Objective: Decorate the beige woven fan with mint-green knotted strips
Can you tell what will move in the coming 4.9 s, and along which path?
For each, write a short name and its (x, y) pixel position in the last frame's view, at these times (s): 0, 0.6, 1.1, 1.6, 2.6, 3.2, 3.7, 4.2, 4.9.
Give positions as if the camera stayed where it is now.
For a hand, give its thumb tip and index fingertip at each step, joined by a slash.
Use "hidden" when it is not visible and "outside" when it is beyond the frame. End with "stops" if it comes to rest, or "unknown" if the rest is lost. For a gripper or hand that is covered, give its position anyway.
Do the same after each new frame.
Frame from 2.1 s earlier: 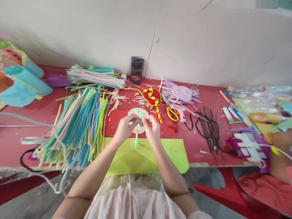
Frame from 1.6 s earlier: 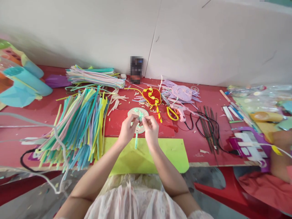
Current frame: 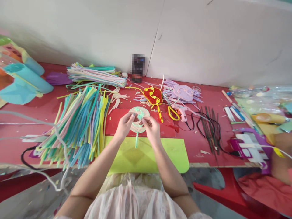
mint-green knotted pipe cleaner: (139, 117) (139, 118) (139, 118) (139, 117) (138, 117) (141, 117) (141, 116) (140, 116) (144, 113)
right hand: (143, 119)/(142, 120) (143, 120)/(141, 120) (143, 121)/(141, 120) (143, 121)/(140, 119) (140, 121)/(138, 119) (144, 116)/(143, 117) (144, 115)/(143, 118) (142, 118)/(139, 117) (147, 114)/(146, 114)

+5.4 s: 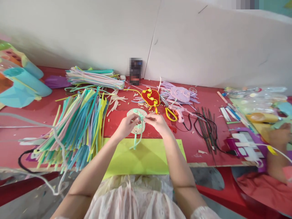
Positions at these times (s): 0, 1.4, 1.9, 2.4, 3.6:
mint-green knotted pipe cleaner: (141, 117) (141, 131) (143, 129) (143, 128) (141, 127)
left hand: (140, 119)/(141, 120) (140, 133)/(140, 137) (142, 131)/(142, 134) (143, 130)/(143, 132) (140, 129)/(140, 132)
right hand: (145, 119)/(143, 119) (149, 137)/(142, 136) (145, 128)/(146, 130) (146, 126)/(148, 130) (171, 119)/(169, 117)

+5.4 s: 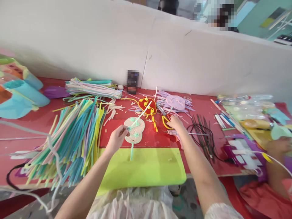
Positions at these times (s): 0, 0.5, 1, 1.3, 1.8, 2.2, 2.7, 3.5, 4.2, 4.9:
mint-green knotted pipe cleaner: (130, 128) (127, 122) (132, 123) (133, 125) (134, 128) (134, 129) (134, 130) (134, 129) (134, 129) (139, 118)
yellow and red scissors: (166, 120) (170, 119) (150, 147) (151, 147) (151, 143) (153, 142) (154, 142) (153, 142) (152, 141) (154, 130)
left hand: (128, 130)/(128, 132) (125, 123)/(126, 125) (130, 126)/(130, 129) (132, 127)/(132, 129) (133, 130)/(133, 132) (134, 130)/(133, 133) (135, 131)/(133, 134) (135, 130)/(132, 133) (134, 130)/(132, 132) (138, 119)/(137, 121)
right hand: (168, 122)/(170, 119) (168, 121)/(171, 123) (150, 155)/(153, 156) (150, 154)/(155, 154) (152, 152)/(155, 148) (156, 148)/(158, 143) (156, 149)/(159, 143) (155, 149)/(159, 144) (153, 147)/(158, 144) (154, 135)/(160, 136)

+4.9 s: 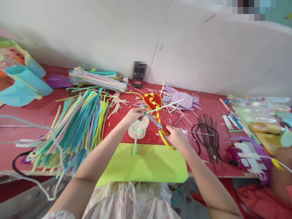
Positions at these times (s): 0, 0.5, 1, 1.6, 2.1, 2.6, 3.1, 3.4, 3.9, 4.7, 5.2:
mint-green knotted pipe cleaner: (145, 113) (149, 107) (142, 113) (140, 120) (138, 124) (139, 125) (143, 132) (148, 136) (147, 136) stops
yellow and red scissors: (160, 127) (161, 118) (159, 107) stops
beige woven fan: (138, 126) (138, 126) (138, 126) (138, 126) (138, 126) (138, 126) (138, 126) (138, 124) (132, 121) stops
left hand: (144, 114)/(143, 116) (150, 108)/(148, 109) (142, 113)/(141, 116) (139, 122)/(138, 124) (137, 125)/(137, 127) (137, 127)/(138, 127) (136, 138)/(138, 133) (131, 139)/(136, 136) (129, 137)/(134, 133) (142, 146)/(147, 137) (142, 136)/(146, 134)
right hand: (160, 132)/(165, 133) (162, 123)/(168, 124) (162, 112)/(166, 112) (141, 120)/(141, 119) (140, 123)/(140, 123) (140, 125)/(141, 124) (145, 131)/(146, 131) (150, 135)/(150, 136) (149, 134)/(149, 134) stops

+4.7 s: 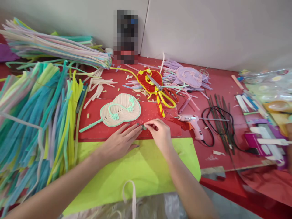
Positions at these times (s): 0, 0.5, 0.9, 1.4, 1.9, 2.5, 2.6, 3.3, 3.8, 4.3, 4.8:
mint-green knotted pipe cleaner: (144, 127) (144, 127) (144, 128) (138, 113) (137, 113) (136, 119) (136, 120) (137, 118) (150, 127) stops
left hand: (137, 145)/(144, 130) (137, 130)/(143, 126) (139, 127)/(143, 123) (138, 114)/(137, 114) (138, 114)/(136, 114) (134, 116)/(135, 119) (134, 117)/(135, 119) (135, 117)/(136, 118) (143, 138)/(149, 128) (147, 146)/(152, 131) (147, 146)/(151, 131)
right hand: (147, 125)/(145, 125) (148, 125)/(145, 125) (147, 126)/(146, 126) (142, 111)/(143, 111) (140, 113)/(141, 111) (138, 118)/(143, 114) (138, 118)/(143, 116) (139, 116)/(145, 115) (150, 125)/(153, 124) (153, 126)/(153, 125) (154, 125)/(153, 126)

